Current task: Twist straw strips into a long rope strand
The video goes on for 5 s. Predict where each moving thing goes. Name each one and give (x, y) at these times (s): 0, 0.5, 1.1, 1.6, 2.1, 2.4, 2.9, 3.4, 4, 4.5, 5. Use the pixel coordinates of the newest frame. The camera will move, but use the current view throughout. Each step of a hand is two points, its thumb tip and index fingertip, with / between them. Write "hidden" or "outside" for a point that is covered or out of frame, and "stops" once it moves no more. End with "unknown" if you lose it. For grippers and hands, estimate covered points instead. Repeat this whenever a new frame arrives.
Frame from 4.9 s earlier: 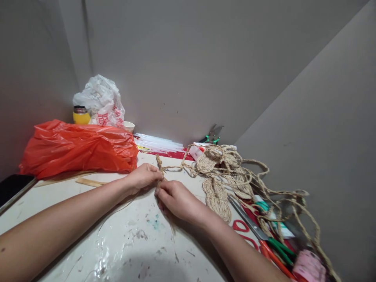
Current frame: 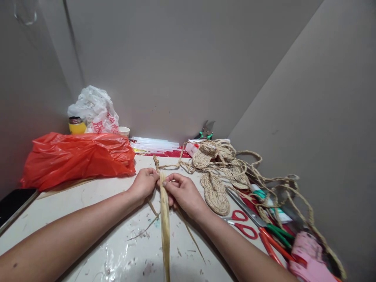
flat pale straw strip: (165, 222) (159, 226) (152, 228) (153, 225) (152, 224) (151, 226) (151, 228) (151, 232) (142, 227) (213, 158) (211, 199)
left hand: (160, 176)/(159, 180) (159, 173)/(159, 177) (161, 173)/(160, 178) (161, 172)/(160, 177) (158, 170)/(157, 176) stops
right hand: (162, 181)/(165, 186) (157, 187)/(161, 190) (159, 188)/(162, 192) (162, 186)/(166, 190) (159, 186)/(164, 190) (158, 189)/(161, 192) (159, 191)/(163, 194) (160, 190)/(163, 194) (167, 186)/(169, 189) (239, 146)/(244, 148) (184, 176)/(187, 173)

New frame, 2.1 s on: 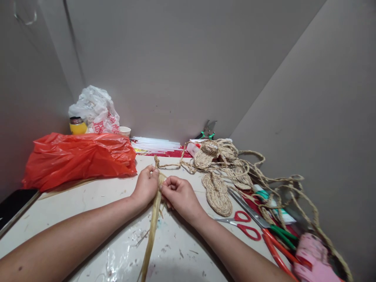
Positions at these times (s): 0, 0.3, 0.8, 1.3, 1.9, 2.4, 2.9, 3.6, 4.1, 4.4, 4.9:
flat pale straw strip: (153, 224) (152, 226) (152, 229) (152, 232) (143, 227) (215, 157) (213, 202) (156, 193) (90, 192) stops
right hand: (160, 186)/(165, 191) (159, 189)/(163, 193) (161, 191)/(164, 194) (161, 191)/(164, 195) (169, 186)/(171, 189) (242, 146)/(247, 148) (186, 176)/(189, 173) (147, 195)/(161, 201) (125, 167)/(131, 167) (186, 164)/(188, 165) (165, 175)/(168, 178)

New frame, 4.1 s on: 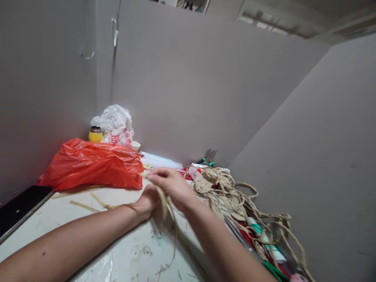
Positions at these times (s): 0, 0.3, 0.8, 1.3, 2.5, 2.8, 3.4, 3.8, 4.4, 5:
right hand: (143, 179)/(146, 180) (193, 186)/(194, 187) (171, 192)/(173, 196) (172, 192)/(173, 194) (167, 200)/(168, 209) (166, 200)/(166, 210) (165, 188)/(169, 197) (166, 193)/(168, 200) (166, 195)/(165, 198) (169, 195)/(174, 198)

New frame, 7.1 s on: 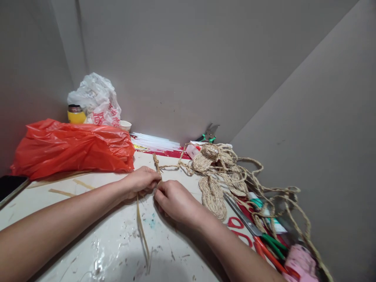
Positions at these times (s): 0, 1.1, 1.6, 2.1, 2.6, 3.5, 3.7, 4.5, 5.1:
left hand: (162, 180)/(153, 183) (152, 183)/(149, 188) (160, 211)/(155, 215) (127, 149)/(128, 149) (160, 173)/(158, 181) (158, 178)/(151, 182) (159, 178)/(152, 182) (155, 179)/(155, 178) (156, 184)/(156, 183)

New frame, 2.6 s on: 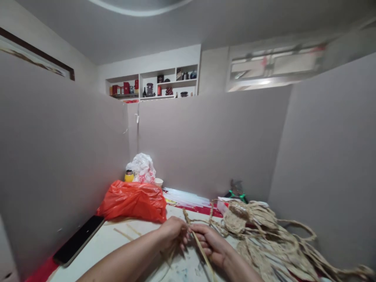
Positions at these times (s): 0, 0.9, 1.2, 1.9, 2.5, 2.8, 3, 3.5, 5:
left hand: (193, 225)/(193, 233) (191, 229)/(186, 234) (192, 229)/(187, 233) (189, 229)/(189, 230) (190, 234)/(190, 234) (190, 234)/(190, 235) (188, 236)/(189, 236) (186, 240)/(185, 245) (192, 237)/(187, 242)
right hand: (189, 227)/(198, 233) (194, 234)/(195, 241) (194, 232)/(198, 242) (188, 236)/(197, 249) (187, 227)/(190, 241) (187, 229)/(190, 241) (187, 235)/(191, 243) (188, 234)/(197, 241) (197, 240)/(198, 248)

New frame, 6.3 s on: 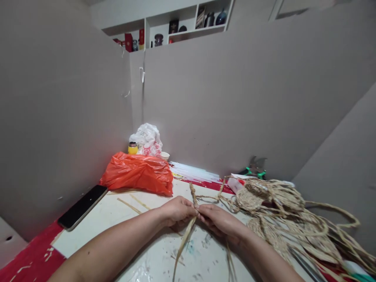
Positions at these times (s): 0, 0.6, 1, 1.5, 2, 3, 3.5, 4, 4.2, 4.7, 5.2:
flat pale straw strip: (141, 203) (141, 203) (141, 203) (134, 198) (133, 205) (134, 199) (138, 199) (161, 202) (172, 212) (179, 220) (176, 217)
left hand: (203, 214)/(197, 217) (148, 194)/(139, 200) (144, 199)/(136, 200) (138, 200)/(141, 199) (144, 197)/(138, 201) (148, 195)/(147, 195) (145, 202)/(144, 201) (170, 196)/(166, 199) (192, 201)/(186, 203) (198, 206)/(191, 209) (191, 202)/(188, 203)

